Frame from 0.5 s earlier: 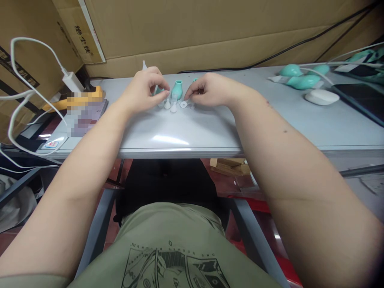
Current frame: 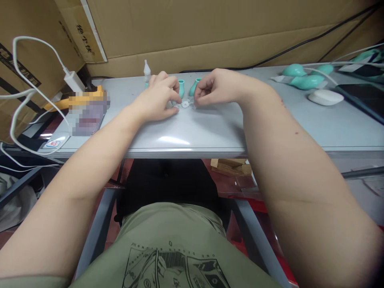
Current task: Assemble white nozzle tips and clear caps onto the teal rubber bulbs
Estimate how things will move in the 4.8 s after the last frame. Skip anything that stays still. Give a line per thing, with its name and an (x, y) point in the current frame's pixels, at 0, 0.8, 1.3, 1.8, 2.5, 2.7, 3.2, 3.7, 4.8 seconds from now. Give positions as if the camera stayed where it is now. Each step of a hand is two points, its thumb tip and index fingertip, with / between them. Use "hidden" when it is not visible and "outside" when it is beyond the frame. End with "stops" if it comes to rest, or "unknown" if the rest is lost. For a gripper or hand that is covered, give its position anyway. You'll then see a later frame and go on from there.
white nozzle tip: (177, 107) (172, 93) (169, 83) (170, 88) (169, 80) (173, 83) stops
left hand: (175, 108)/(179, 106) (170, 110)/(175, 112) (168, 87)/(172, 81) (169, 88)/(173, 84) (174, 84)/(168, 77) (176, 84)/(171, 81) (173, 84)/(173, 83) (174, 84)/(174, 81) (178, 82)/(176, 81)
right hand: (197, 104)/(199, 103) (186, 113)/(191, 107) (187, 109)/(189, 108) (184, 111)/(187, 109) (173, 83)/(190, 73) (173, 78)/(188, 73) (172, 88)/(179, 83) stops

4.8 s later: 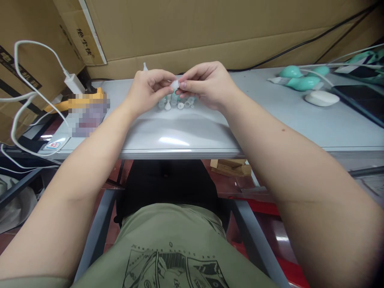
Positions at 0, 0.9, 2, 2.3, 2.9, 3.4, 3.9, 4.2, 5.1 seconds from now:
white nozzle tip: (175, 85) (178, 89) (179, 86) (170, 83) (166, 110) stops
clear plastic cap: (190, 102) (190, 102) (190, 102) (190, 102) (190, 102) (189, 102) (188, 101) (191, 77) (166, 79)
left hand: (177, 84)/(175, 83) (182, 88)/(170, 95) (178, 88)/(174, 90) (173, 86)/(169, 85) (162, 111)/(167, 110) (163, 97)/(165, 98) (164, 97)/(165, 98) (170, 92)/(171, 88) (174, 80)/(174, 77)
right hand: (171, 88)/(180, 83) (171, 90)/(181, 86) (171, 87)/(183, 83) (186, 79)/(195, 74) (193, 103)/(184, 103) (189, 108)/(185, 107) (187, 111)/(187, 105) (181, 100)/(189, 79) (189, 110)/(194, 106)

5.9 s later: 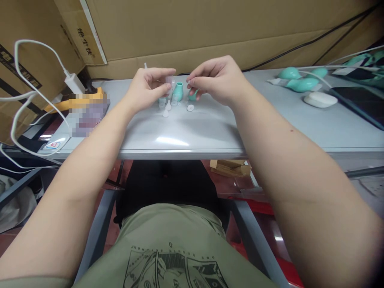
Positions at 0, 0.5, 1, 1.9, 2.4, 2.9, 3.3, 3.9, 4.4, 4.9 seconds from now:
clear plastic cap: (169, 81) (172, 82) (175, 84) (176, 85) (177, 89) (179, 87) (179, 87) (180, 85) (180, 78) (183, 65)
left hand: (170, 88)/(177, 74) (172, 89)/(176, 74) (175, 91)/(179, 79) (176, 92)/(179, 79) (172, 87)/(178, 70) (175, 88)/(177, 87) (177, 89)/(176, 88) (176, 86)/(179, 85) (175, 73)/(178, 73) (167, 71)/(161, 72)
right hand: (191, 83)/(188, 82) (186, 85)/(183, 81) (183, 87)/(182, 84) (173, 91)/(184, 83) (172, 98)/(179, 84) (170, 98)/(180, 84) (170, 97)/(180, 84) (169, 93)/(180, 84) (169, 83)/(183, 78) (173, 71)/(189, 69)

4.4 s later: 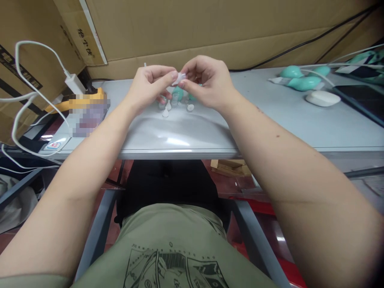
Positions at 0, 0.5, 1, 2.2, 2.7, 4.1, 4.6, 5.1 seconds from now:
teal rubber bulb: (178, 94) (178, 94) (178, 94) (143, 62) (159, 83) (162, 88) stops
clear plastic cap: (179, 78) (182, 65) (179, 73) (182, 82) (181, 83) (178, 84) stops
left hand: (175, 73)/(177, 73) (166, 71)/(161, 72) (164, 76)/(165, 76) (149, 64)/(147, 62) (164, 91)/(163, 83) (172, 92)/(167, 88) stops
right hand: (168, 83)/(182, 78) (173, 71)/(189, 69) (170, 80)/(183, 76) (178, 85)/(188, 78) (174, 86)/(187, 81) (166, 92)/(181, 83) (164, 90)/(181, 85) (165, 96)/(181, 86)

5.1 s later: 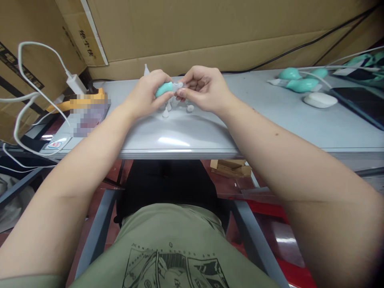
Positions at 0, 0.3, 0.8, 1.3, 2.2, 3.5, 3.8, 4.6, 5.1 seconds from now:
white nozzle tip: (165, 114) (165, 114) (165, 114) (165, 114) (169, 111) (181, 85) (180, 83) stops
teal rubber bulb: (164, 90) (162, 88) (164, 94) (157, 84) (153, 88) (151, 86) (152, 85) (154, 87) (155, 88)
clear plastic cap: (178, 86) (176, 86) (176, 92) (172, 80) (167, 85) (165, 80) (167, 81) (168, 84) (168, 85)
left hand: (175, 93)/(168, 89) (173, 93)/(168, 87) (170, 98)/(170, 91) (169, 86)/(165, 79) (159, 93)/(161, 85) (166, 85)/(159, 82) (169, 86)/(161, 84) (167, 90)/(164, 85) (169, 91)/(165, 87)
right hand: (165, 97)/(181, 88) (164, 96)/(181, 87) (162, 99)/(177, 92) (163, 99)/(174, 83) (171, 116)/(169, 113) (174, 97)/(175, 83) (167, 85)/(181, 84) (167, 90)/(177, 79) (168, 89)/(176, 81)

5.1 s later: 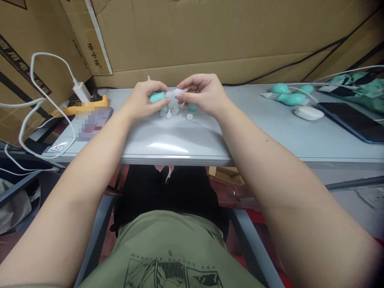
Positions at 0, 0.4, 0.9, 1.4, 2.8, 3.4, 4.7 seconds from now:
white nozzle tip: (178, 93) (178, 94) (177, 94) (177, 95) (180, 103) (184, 82) (183, 82)
teal rubber bulb: (157, 97) (156, 97) (157, 97) (156, 98) (166, 105) (163, 90) (179, 102)
clear plastic cap: (169, 94) (169, 95) (169, 95) (169, 96) (174, 104) (174, 85) (181, 91)
left hand: (170, 100)/(166, 96) (170, 100)/(166, 96) (169, 100)/(166, 97) (167, 99)/(165, 97) (168, 109)/(171, 105) (177, 92)/(176, 84) (162, 103)/(164, 101)
right hand: (169, 98)/(177, 91) (172, 100)/(176, 93) (173, 99)/(178, 96) (170, 99)/(174, 98) (167, 111)/(186, 111) (165, 88)/(174, 91) unknown

